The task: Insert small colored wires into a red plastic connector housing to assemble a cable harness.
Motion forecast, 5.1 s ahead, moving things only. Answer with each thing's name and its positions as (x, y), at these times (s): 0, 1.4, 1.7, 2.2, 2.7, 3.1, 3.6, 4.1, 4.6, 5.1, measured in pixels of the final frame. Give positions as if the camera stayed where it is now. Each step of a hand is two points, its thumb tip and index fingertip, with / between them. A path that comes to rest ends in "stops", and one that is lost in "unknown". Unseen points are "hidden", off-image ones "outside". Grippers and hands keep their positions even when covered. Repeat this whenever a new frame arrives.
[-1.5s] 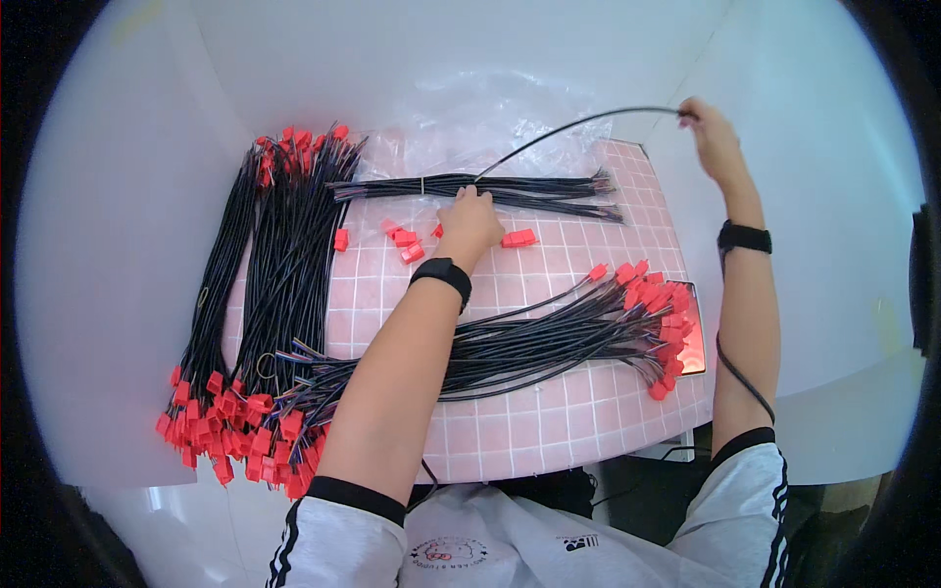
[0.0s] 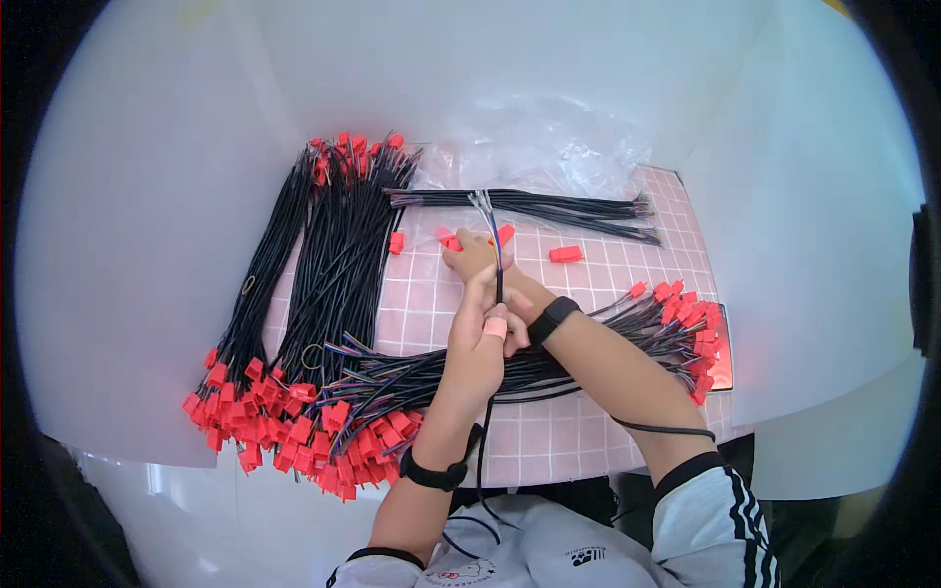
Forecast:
black cable with colored wire ends: (487, 419) (525, 388) (537, 376) (531, 381) (527, 389) (537, 396) stops
red plastic connector housing: hidden (554, 278) (559, 278) (552, 279) (533, 265) (537, 272) (537, 270) (540, 285) (546, 279) (533, 264)
left hand: (500, 299)/(507, 265) (579, 298)/(582, 292) (579, 288)/(570, 298) (576, 279)/(575, 266) (559, 266)/(555, 243) (556, 263)/(557, 248) (549, 267)/(561, 253) (554, 270)/(570, 264) (575, 284)/(576, 266) (548, 252)/(565, 251)
right hand: (450, 269)/(454, 261) (598, 275)/(589, 263) (604, 272)/(598, 261) (604, 273)/(590, 263) (589, 285)/(598, 276) (586, 285)/(605, 288) (601, 284)/(617, 289) (597, 281)/(613, 288) (598, 284)/(614, 289) (598, 286)/(602, 272)

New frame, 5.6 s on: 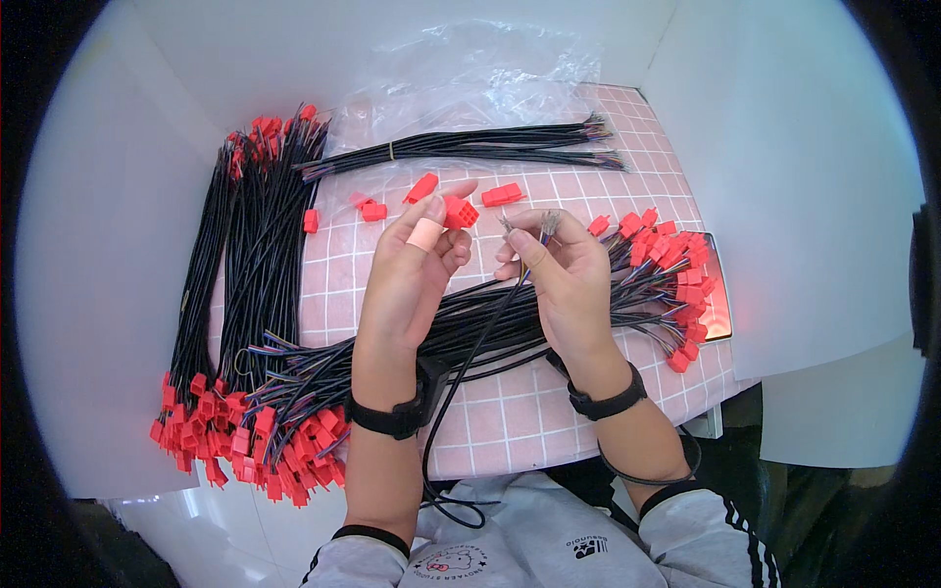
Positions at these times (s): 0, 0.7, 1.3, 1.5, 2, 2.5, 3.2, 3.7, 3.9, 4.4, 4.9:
red plastic connector housing: (459, 212) (464, 218) (473, 227) (466, 218) (467, 214) (465, 212) (476, 218) (475, 218) (478, 219) stops
left hand: (437, 199)/(468, 187) (442, 205)/(461, 197) (468, 227)/(473, 197) (462, 219)/(466, 183) (450, 216)/(460, 182) (448, 215)/(457, 178) (465, 226)/(470, 183) stops
right hand: (520, 233)/(509, 223) (503, 249)/(502, 238) (510, 238)/(508, 230) (509, 238)/(507, 231) (501, 248)/(496, 244) (506, 246)/(498, 241) (522, 233)/(513, 228) (513, 241)/(504, 244) (518, 240)/(507, 251) (523, 240)/(505, 258) (514, 242)/(508, 254)

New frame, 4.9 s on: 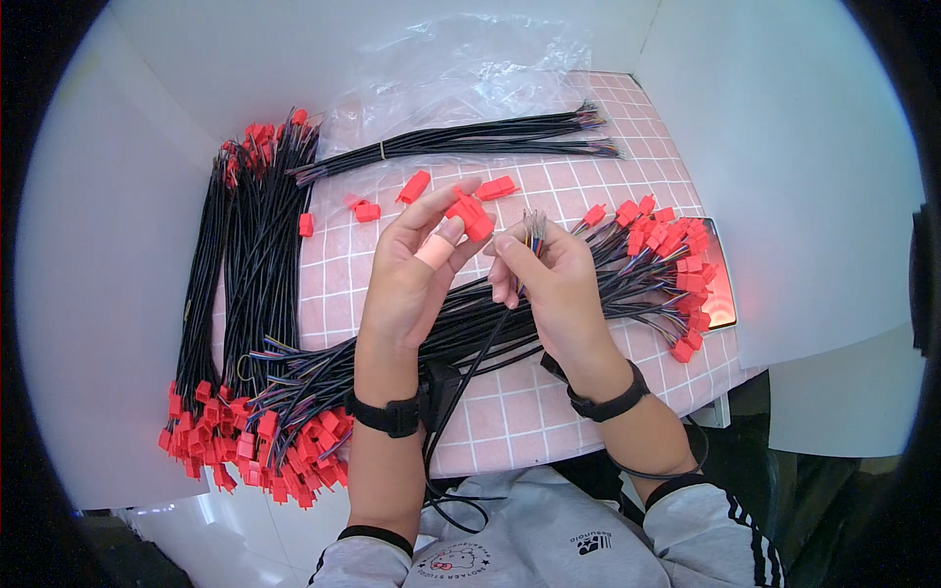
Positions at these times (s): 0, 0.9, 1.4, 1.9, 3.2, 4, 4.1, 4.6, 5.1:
black cable with colored wire ends: (462, 384) (459, 381) (454, 376) (457, 377) (441, 376) (442, 377) stops
right hand: (503, 236)/(497, 249) (494, 250)/(495, 257) (496, 239)/(489, 251) (493, 243)/(489, 259) (506, 256)/(510, 273) (502, 253)/(510, 273) (501, 254)/(507, 269) (500, 249)/(502, 253) (497, 249)/(498, 246)

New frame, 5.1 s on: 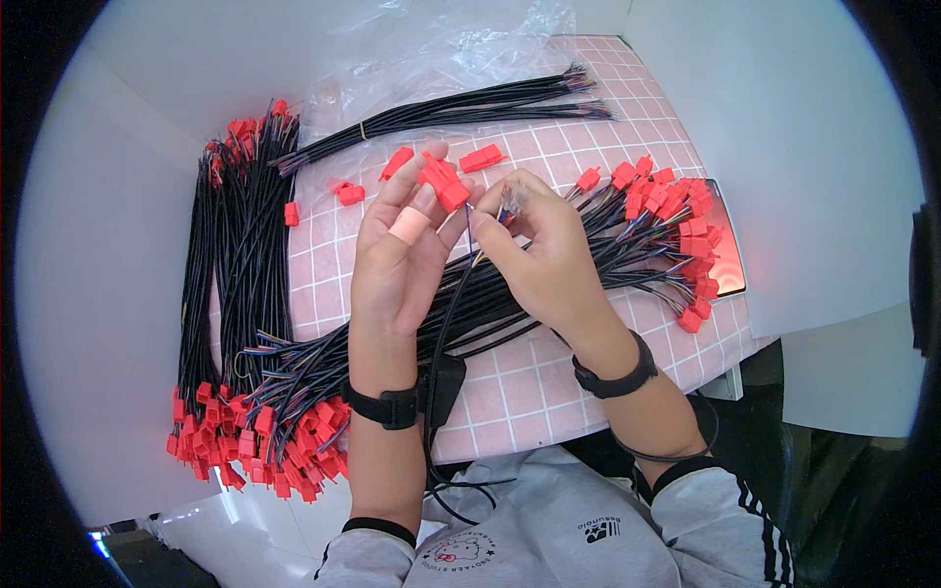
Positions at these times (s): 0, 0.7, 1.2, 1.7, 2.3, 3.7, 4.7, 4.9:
right hand: (479, 221)/(482, 217) (481, 216)/(476, 216) (483, 208)/(490, 199) (486, 204)/(493, 206) (489, 203)/(502, 174) (504, 190)/(503, 161) (501, 198)/(516, 159) (499, 204)/(512, 166)

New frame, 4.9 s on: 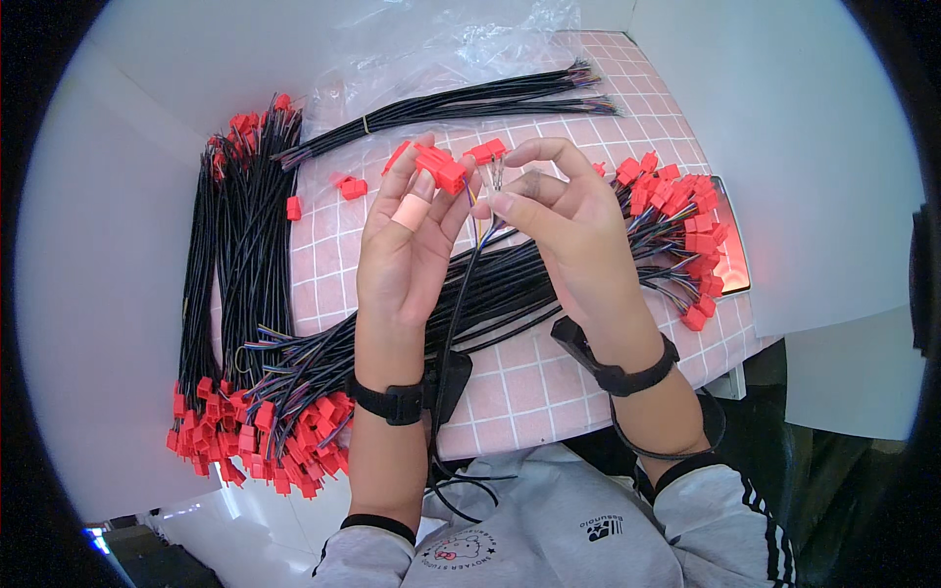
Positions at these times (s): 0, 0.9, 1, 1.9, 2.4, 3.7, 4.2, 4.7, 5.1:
red plastic connector housing: (443, 168) (452, 172) (452, 171) (458, 175) (462, 174) (468, 181) stops
left hand: (420, 180)/(426, 140) (430, 183)/(434, 142) (430, 182)/(434, 141) (441, 182)/(444, 143) (443, 182)/(446, 146) (458, 185)/(463, 151) (456, 182)/(461, 152) (448, 182)/(454, 149) (457, 181)/(460, 149)
right hand: (502, 198)/(515, 159) (502, 217)/(505, 181) (503, 215)/(505, 181) (504, 203)/(513, 171) (496, 204)/(517, 168) (495, 213)/(509, 177) (496, 206)/(507, 170) (494, 210)/(506, 169) (495, 208)/(512, 163)

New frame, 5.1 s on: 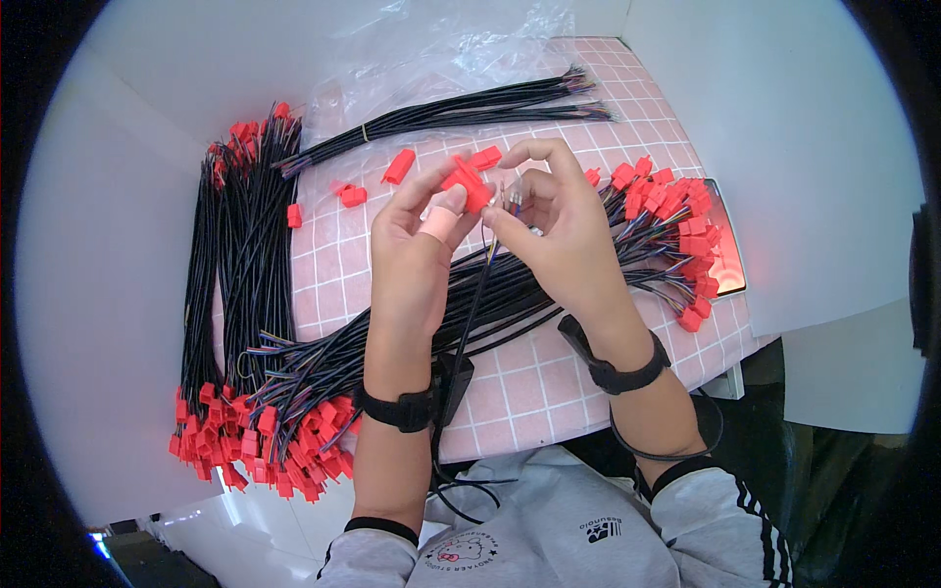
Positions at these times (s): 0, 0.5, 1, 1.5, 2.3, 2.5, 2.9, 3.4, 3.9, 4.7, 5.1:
red plastic connector housing: (468, 185) (446, 178) (452, 178) (456, 181) (456, 181) (456, 182) (455, 180) (455, 181) (465, 182) (445, 177) (448, 188)
left hand: (454, 188)/(457, 157) (425, 190)/(429, 156) (430, 190)/(436, 155) (436, 192)/(444, 155) (436, 192)/(443, 159) (438, 192)/(443, 157) (436, 189)/(443, 157) (438, 188)/(442, 156) (452, 185)/(451, 159) (429, 188)/(430, 154) (436, 188)/(433, 164)
right hand: (492, 215)/(507, 171) (496, 196)/(507, 161) (499, 214)/(511, 177) (492, 228)/(501, 192) (495, 227)/(506, 188) unknown

